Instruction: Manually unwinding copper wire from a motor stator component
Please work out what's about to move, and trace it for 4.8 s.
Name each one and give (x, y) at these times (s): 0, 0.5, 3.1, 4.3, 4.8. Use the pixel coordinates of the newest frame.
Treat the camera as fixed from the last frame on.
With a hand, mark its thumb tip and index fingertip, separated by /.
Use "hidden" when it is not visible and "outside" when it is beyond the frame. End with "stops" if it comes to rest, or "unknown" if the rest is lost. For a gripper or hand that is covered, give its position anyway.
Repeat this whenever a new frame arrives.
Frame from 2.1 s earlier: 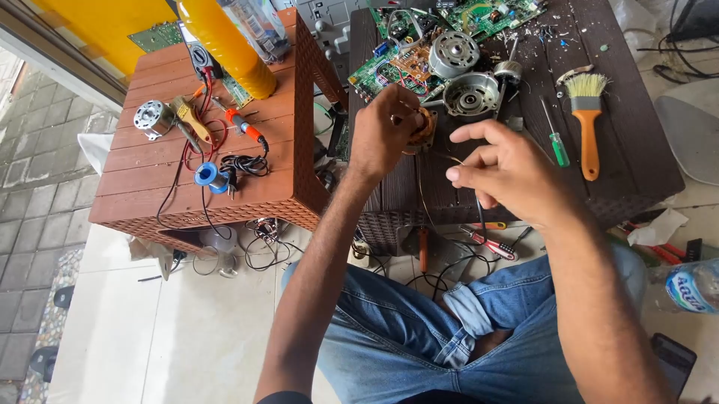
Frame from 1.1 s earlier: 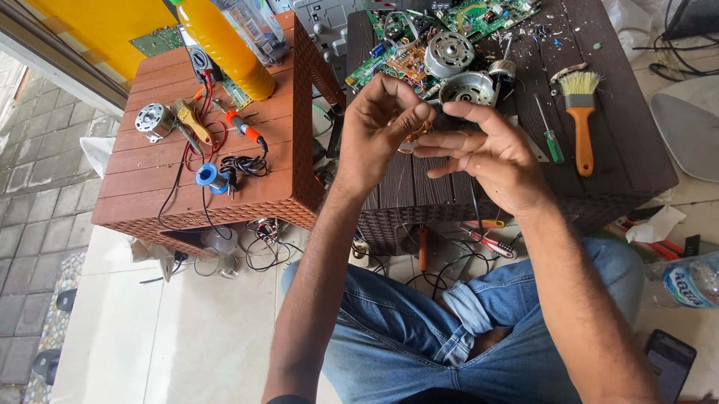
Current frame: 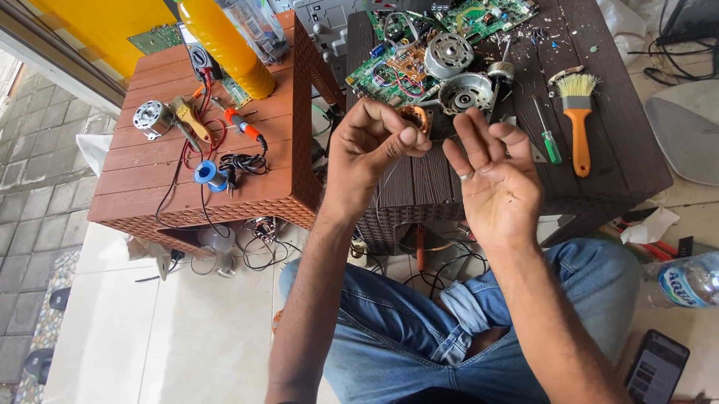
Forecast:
copper-wound motor stator: (412, 126) (412, 126) (399, 136) (400, 147) (400, 148)
thin copper wire strand: (440, 141) (406, 162) hidden hidden hidden
left hand: (410, 131)/(399, 126) (406, 129)/(399, 125) (400, 151)/(399, 129) (406, 158)/(401, 152) (397, 160)/(393, 154)
right hand: (480, 165)/(496, 131) (438, 178)/(427, 146) unknown

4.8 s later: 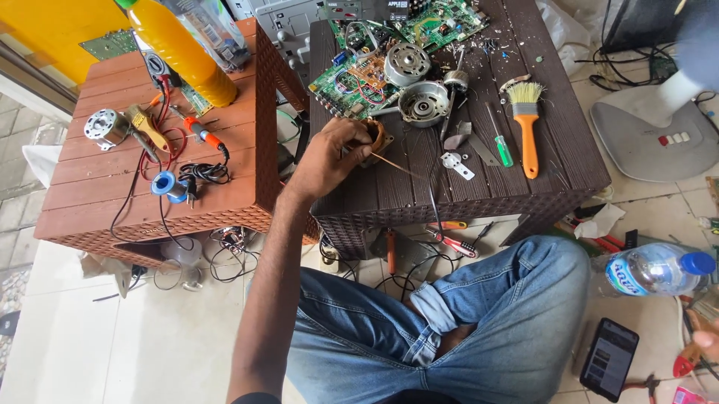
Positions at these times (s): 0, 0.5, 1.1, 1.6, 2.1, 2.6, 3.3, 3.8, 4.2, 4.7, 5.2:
copper-wound motor stator: (372, 139) (368, 142) (370, 135) (376, 133) (377, 133) (373, 131) (370, 129) (370, 125) (373, 125) stops
thin copper wire strand: hidden (508, 241) (398, 171) (396, 164) (391, 163) (382, 166) (379, 158) (381, 148) (385, 147) (385, 146) (396, 168)
left hand: (369, 152)/(365, 146) (371, 157)/(365, 150) (372, 152)/(366, 147) (376, 153)/(374, 145) (361, 140)/(376, 141) (361, 131)/(378, 131) (367, 138)/(377, 129) (372, 142)/(377, 124) (373, 145)/(375, 125) (372, 151)/(386, 116) (372, 157)/(379, 121)

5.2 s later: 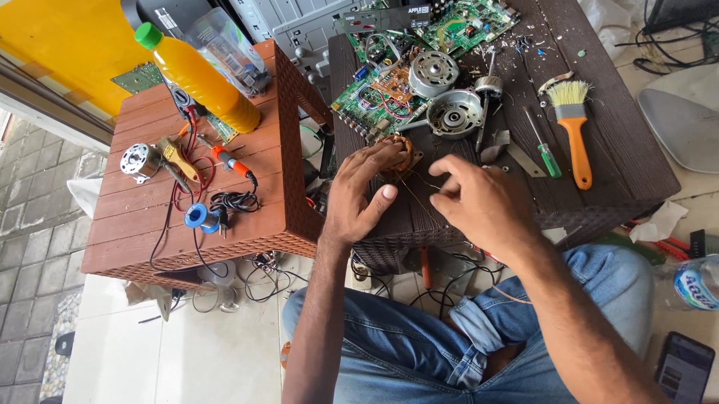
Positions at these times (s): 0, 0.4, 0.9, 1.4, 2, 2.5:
thin copper wire strand: (421, 193) (437, 217) (399, 202) (412, 194) (447, 212) (446, 196)
left hand: (395, 190)/(400, 147) (395, 186)/(394, 146) (389, 189)/(400, 148) (384, 186)/(396, 145) (381, 184)/(391, 155) (384, 186)/(392, 162)
right hand: (438, 200)/(435, 178) (470, 186)/(446, 174) (413, 164)/(414, 116) (417, 166)/(418, 148) (507, 237)/(533, 167) (619, 330)/(599, 300)

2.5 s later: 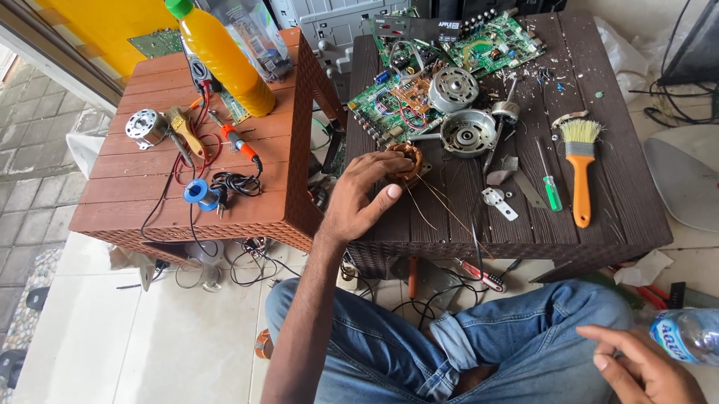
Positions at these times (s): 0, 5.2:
left hand: (400, 190)/(409, 167) (394, 174)/(401, 168)

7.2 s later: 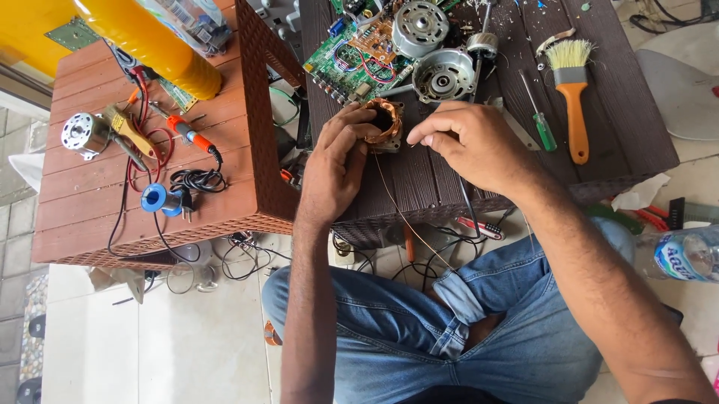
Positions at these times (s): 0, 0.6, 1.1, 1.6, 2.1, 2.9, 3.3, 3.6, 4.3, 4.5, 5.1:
thin copper wire strand: (402, 215) (403, 202) (459, 154) (424, 164) (414, 165) (438, 163) (446, 163) (440, 167) (401, 141) (403, 133) (417, 139)
left hand: (366, 143)/(379, 134) (390, 157)/(386, 144) (388, 156)/(381, 152) (392, 157)/(387, 133) (392, 157)/(385, 134) (388, 156)/(384, 134) (400, 166)/(390, 130) (402, 167)/(395, 127) (387, 159)/(385, 120) (383, 156)/(386, 124) (379, 141)/(383, 136)
right hand: (431, 139)/(414, 142) (401, 140)/(390, 127) (450, 142)/(451, 142) (438, 138)/(440, 137) (422, 142)/(425, 144) (411, 136)/(414, 134) (406, 135)/(408, 132) (408, 138)/(407, 133) (441, 118)/(420, 73) (434, 126)/(415, 73) (450, 140)/(439, 110)

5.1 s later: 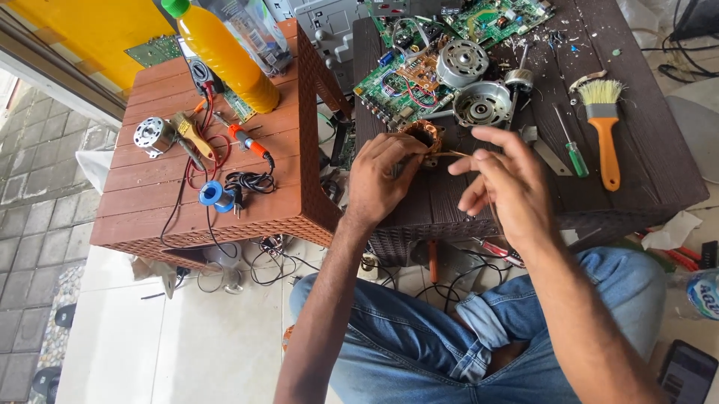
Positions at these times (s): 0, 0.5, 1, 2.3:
thin copper wire strand: (455, 155) (439, 158) (442, 164) (514, 277)
left hand: (420, 155)/(425, 150) (426, 156)/(426, 150) (447, 164)/(444, 149) (427, 167)/(433, 158)
right hand: (485, 157)/(476, 132) (463, 185)/(489, 129) (436, 174)/(476, 106) (675, 391)/(666, 392)

